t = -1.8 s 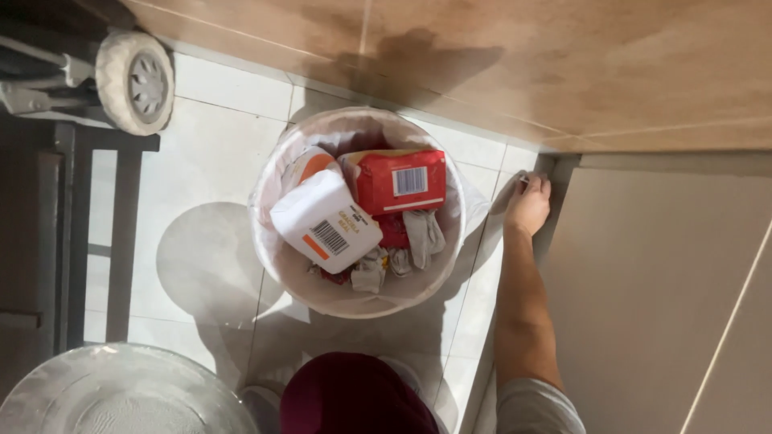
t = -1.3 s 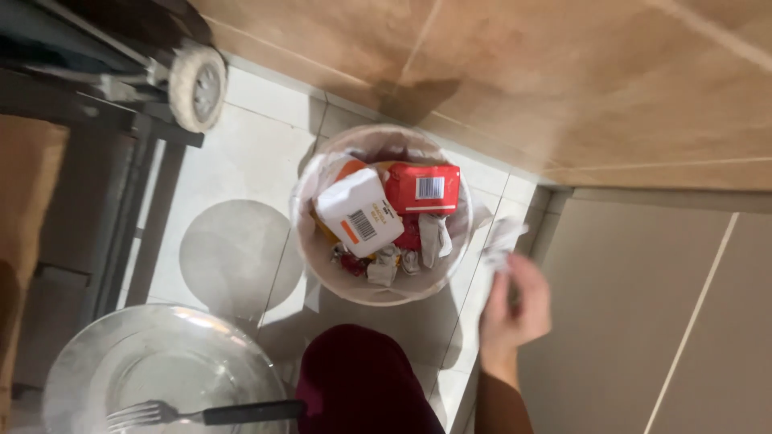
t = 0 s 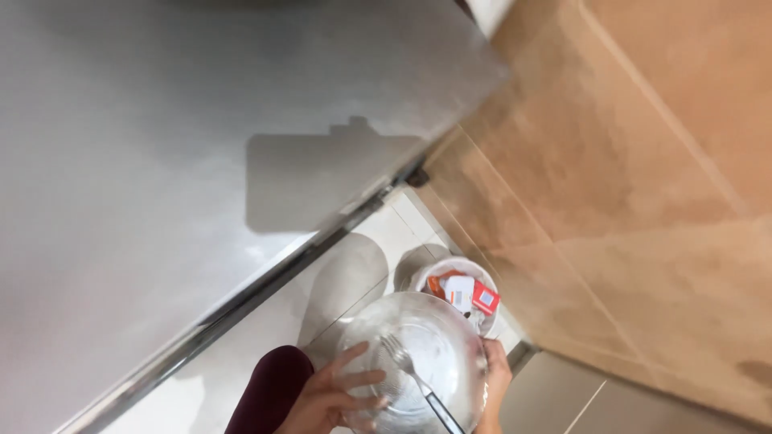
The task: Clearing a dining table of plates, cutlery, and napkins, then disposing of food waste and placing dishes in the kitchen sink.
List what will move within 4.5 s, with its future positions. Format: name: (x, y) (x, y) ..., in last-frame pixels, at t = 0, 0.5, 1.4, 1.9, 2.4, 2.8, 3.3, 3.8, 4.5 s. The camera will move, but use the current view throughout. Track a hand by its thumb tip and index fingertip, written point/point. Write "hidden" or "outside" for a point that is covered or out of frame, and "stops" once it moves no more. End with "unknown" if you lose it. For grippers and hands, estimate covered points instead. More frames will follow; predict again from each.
clear glass plate: (410, 365) outside hidden hidden hidden hidden hidden hidden hidden
black-handled fork: (423, 386) outside hidden hidden hidden hidden hidden hidden hidden
left hand: (368, 400)/(367, 347) outside unknown
right hand: (474, 354)/(470, 347) outside outside outside outside unknown

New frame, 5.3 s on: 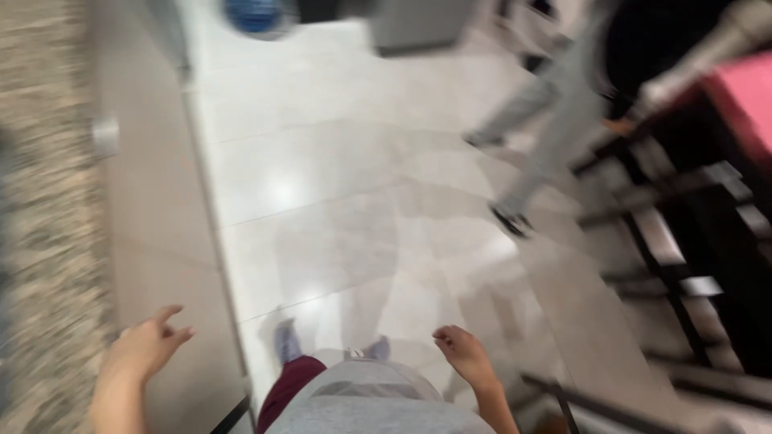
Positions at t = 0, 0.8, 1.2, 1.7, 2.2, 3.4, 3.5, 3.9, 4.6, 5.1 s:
left hand: (190, 329)/(181, 311) (515, 199)/(517, 187) (590, 138)/(581, 139) (700, 76)/(704, 77) outside outside outside outside outside outside
right hand: (438, 340)/(435, 340) (566, 317)/(567, 315) (620, 245)/(616, 245) (698, 171)/(699, 170) (732, 66)/(731, 62) outside outside outside outside outside

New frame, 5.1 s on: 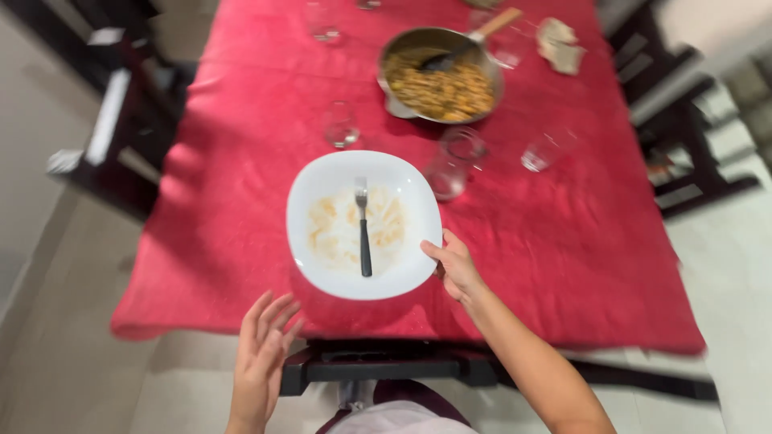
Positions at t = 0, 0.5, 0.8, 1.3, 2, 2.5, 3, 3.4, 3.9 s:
white food-stained plate: (364, 224) (500, 330) (678, 385) outside outside outside outside outside outside
black-handled fork: (363, 227) (502, 330) (683, 388) outside outside outside outside outside outside
left hand: (275, 331)/(272, 293) (453, 364)/(464, 307) (623, 414)/(618, 359) outside outside outside outside outside outside
right hand: (422, 244)/(426, 237) (569, 362)/(561, 347) outside/(767, 406) outside outside outside outside outside outside

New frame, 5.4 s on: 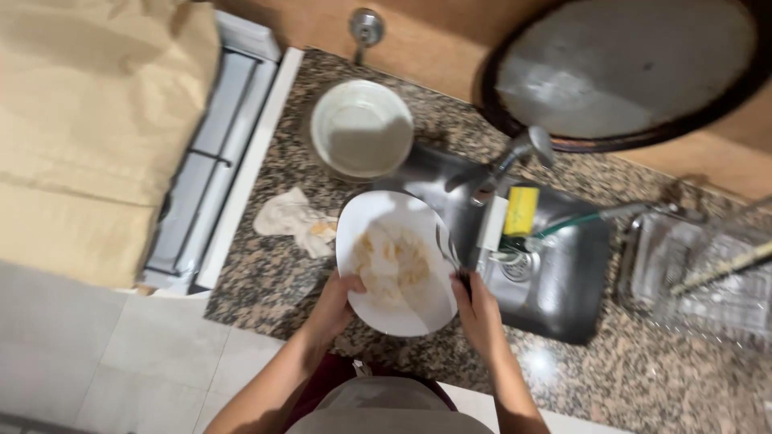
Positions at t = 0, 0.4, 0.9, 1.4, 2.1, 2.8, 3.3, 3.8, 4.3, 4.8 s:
clear glass plate: (358, 131) (358, 131) (358, 131) (358, 131) (357, 130) (347, 174) (420, 223) (420, 217) (415, 214) (405, 220)
black-handled fork: (456, 263) (496, 308) (502, 310) (497, 307) (502, 316) (503, 322) (510, 334) (516, 337) (504, 325) (393, 196)
white food-stained plate: (397, 262) (418, 231) (417, 221) stops
black-handled fork: (451, 263) (481, 306) (485, 311) (483, 310) (488, 313) (487, 318) (492, 328) (498, 333) (490, 323) (389, 193)
left hand: (370, 286)/(373, 254) (392, 247)/(399, 227) (384, 231)/(389, 227) (381, 230)/(381, 225) (351, 169)/(363, 179) (329, 207)/(327, 220) (402, 242)/(397, 246) (399, 233)/(399, 230) (392, 229)/(389, 234) (403, 249)/(396, 241)
right hand: (457, 279)/(454, 274) (484, 329)/(476, 320) (488, 336)/(481, 328) (486, 334)/(479, 326) (491, 342)/(485, 333) (492, 345)/(484, 337) (494, 355)/(490, 345) (498, 357)/(494, 348) (493, 345)/(490, 333) (407, 223)/(404, 189)

